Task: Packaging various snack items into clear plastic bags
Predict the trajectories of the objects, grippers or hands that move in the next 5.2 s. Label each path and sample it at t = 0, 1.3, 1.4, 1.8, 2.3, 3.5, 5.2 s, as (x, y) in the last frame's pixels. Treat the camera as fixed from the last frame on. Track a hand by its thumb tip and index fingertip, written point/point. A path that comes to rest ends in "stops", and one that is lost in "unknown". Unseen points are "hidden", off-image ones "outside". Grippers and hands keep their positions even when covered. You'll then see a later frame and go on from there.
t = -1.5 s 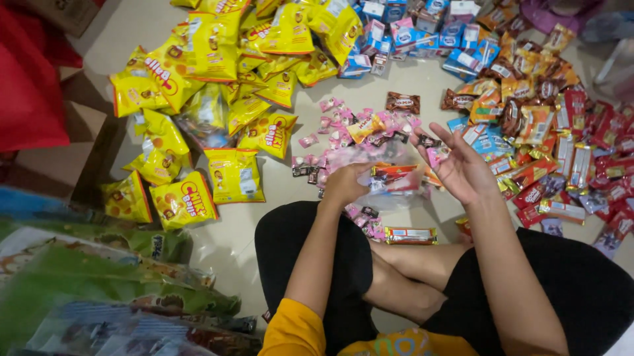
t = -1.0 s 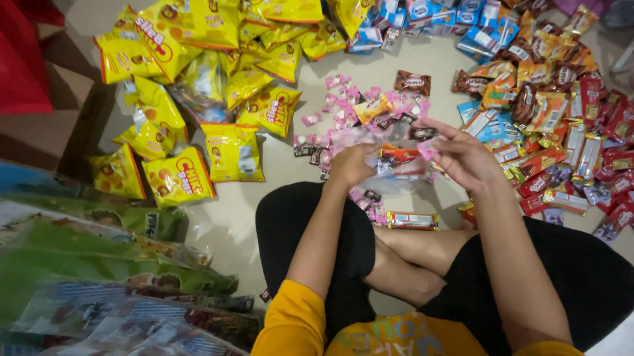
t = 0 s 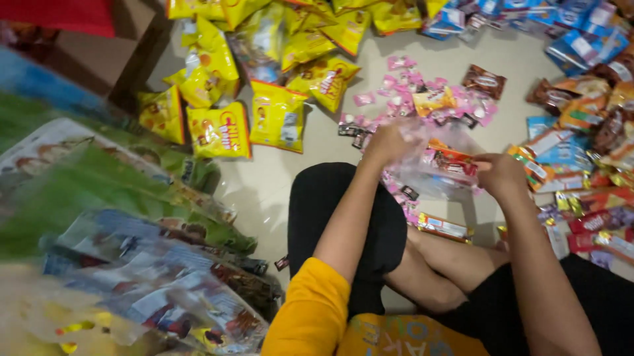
clear plastic bag: (438, 160) (431, 171) (433, 170) (429, 171) (437, 185) (572, 104) outside
yellow Chiki Balls packet: (325, 81) (490, 79) (519, 72) (486, 134) (457, 159) (542, 177) outside
left hand: (409, 139)/(412, 119) (507, 106)/(474, 83) (539, 104)/(506, 88) (479, 160)/(481, 139) (441, 177)/(429, 150) unknown
right hand: (484, 176)/(473, 159) (466, 193)/(472, 166) (467, 188)/(470, 171) (458, 191)/(465, 176) (464, 199)/(471, 174) (460, 217)/(424, 176) unknown

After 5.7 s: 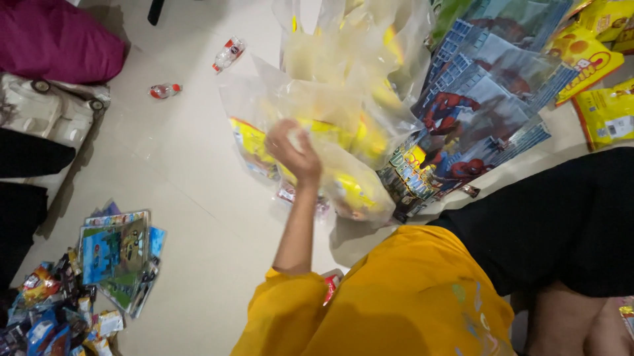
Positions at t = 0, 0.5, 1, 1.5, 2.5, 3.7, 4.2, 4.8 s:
clear plastic bag: (349, 183) (365, 161) (365, 161) hidden hidden hidden hidden hidden
left hand: (308, 135)/(299, 125) (308, 68)/(300, 86) (620, 191)/(599, 191) outside outside outside outside outside

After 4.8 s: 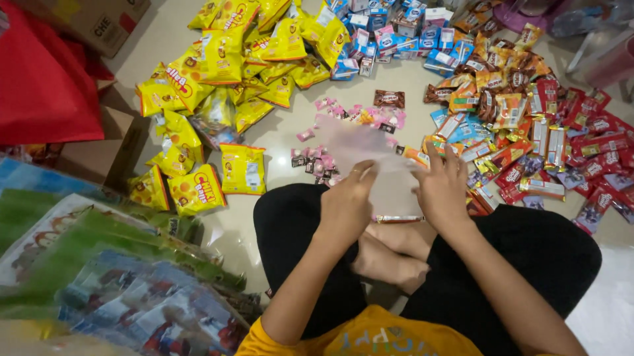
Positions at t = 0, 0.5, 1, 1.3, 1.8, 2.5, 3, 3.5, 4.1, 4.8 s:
clear plastic bag: (371, 163) (363, 154) (364, 135) (366, 127) (370, 141) (366, 157) (370, 146) (372, 137) (371, 149) (366, 149)
small pink and blue milk carton: hidden hidden (386, 37) (389, 42) (396, 63) (376, 166) (364, 156) (365, 141) (368, 154) (367, 153)
orange and white snack packet: hidden hidden hidden hidden hidden hidden hidden hidden (401, 89) (372, 163)
left hand: (358, 199)/(376, 172) (333, 173)/(350, 153) (342, 160)/(354, 139) (345, 156)/(358, 131) (350, 164)/(363, 136) (355, 175)/(363, 147) (356, 169)/(362, 140) (362, 162)/(369, 135) (358, 167)/(366, 137) (361, 166)/(366, 141)
right hand: (411, 193)/(412, 176) (391, 153)/(379, 146) (388, 86)/(391, 62) (393, 42)/(398, 50) (405, 77)/(407, 78) (390, 181)/(387, 162) (394, 127)/(391, 121) (450, 91)/(449, 85) (417, 98)/(422, 90) (385, 155)/(381, 149)

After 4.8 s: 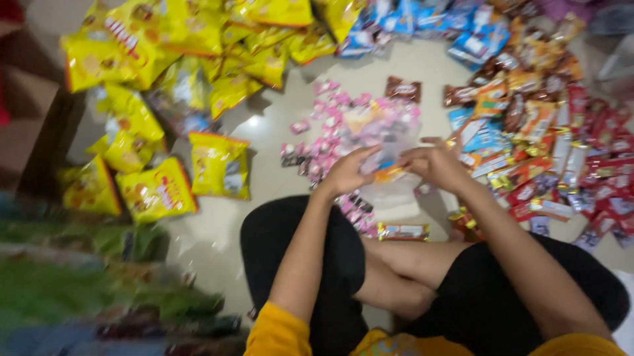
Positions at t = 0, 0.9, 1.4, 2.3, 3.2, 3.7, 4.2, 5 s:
clear plastic bag: (384, 158) (399, 154) (396, 155) (381, 155) (405, 156) (397, 153) (397, 158) (385, 157)
small pink and blue milk carton: (386, 164) (397, 155) (396, 151) (381, 163) hidden hidden hidden hidden
orange and white snack packet: (389, 174) (401, 168) (399, 166) hidden hidden hidden hidden hidden
red-orange wafer packet: hidden hidden (576, 141) (396, 166) (404, 164) (397, 166) (400, 165) (388, 163)
red Good Time cookie packet: hidden hidden hidden hidden hidden (564, 196) (575, 144) (392, 167)
left hand: (375, 177)/(383, 145) (372, 179)/(390, 144) (368, 179)/(390, 144) (369, 182)/(384, 149) (374, 179)/(397, 144) (366, 182)/(385, 147) (372, 182)/(390, 146) (377, 192)/(387, 151)
right hand: (405, 167)/(402, 159) (539, 157)/(551, 149) (600, 143)/(607, 135) (405, 168)/(405, 159) (563, 204)/(566, 201) (556, 214)/(562, 194) (572, 169)/(587, 177) (414, 159)/(412, 156)

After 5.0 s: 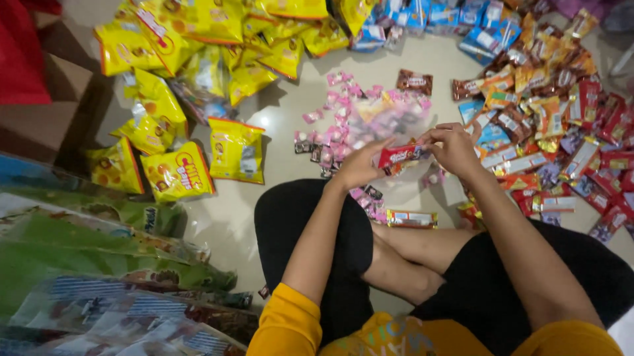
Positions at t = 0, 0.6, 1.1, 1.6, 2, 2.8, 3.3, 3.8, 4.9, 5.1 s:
clear plastic bag: (394, 143) (384, 138) (388, 136) (386, 138) (388, 137) (385, 140) (375, 139) (381, 139) (382, 147) (381, 149)
red-orange wafer packet: (398, 149) (389, 147) (389, 146) (388, 146) (387, 144) (385, 150) (384, 152) (387, 150) (385, 154) (383, 156)
small pink and black candies: (433, 178) (432, 181) (437, 169) (443, 155) (448, 142) (417, 150) (418, 148) hidden hidden hidden
left hand: (386, 177)/(397, 138) (371, 155)/(370, 119) (370, 156)/(369, 118) (367, 155)/(368, 118) (372, 158)/(374, 120) (371, 168)/(379, 129) (371, 169)/(377, 130) (372, 167)/(377, 131) (248, 149)/(238, 132) (234, 163)/(213, 144)
right hand: (423, 148)/(421, 144) (434, 178)/(433, 169) (422, 149)/(426, 148) (416, 159)/(424, 152) (462, 135)/(449, 128) (447, 144)/(411, 131) (435, 148)/(407, 129) (415, 134)/(413, 123) (411, 140)/(406, 130) (410, 141)/(403, 130)

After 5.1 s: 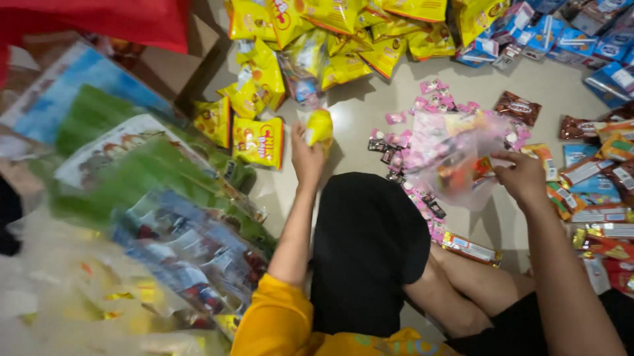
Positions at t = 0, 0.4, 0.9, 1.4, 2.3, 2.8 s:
clear plastic bag: (461, 168) (458, 164) (460, 158) (449, 169) (501, 159) (543, 94)
yellow Chiki Balls packet: (319, 131) (323, 123) (439, 125) (467, 143) (510, 160) (529, 146)
left hand: (314, 143)/(300, 122) (303, 133)/(317, 119) (440, 141)/(419, 124) (470, 160)/(462, 125) (499, 131)/(488, 139) unknown
right hand: (498, 167)/(492, 155) (495, 167)/(490, 156) (501, 172)/(501, 154) (507, 179)/(509, 157) (609, 169)/outside (480, 200)/(474, 167)

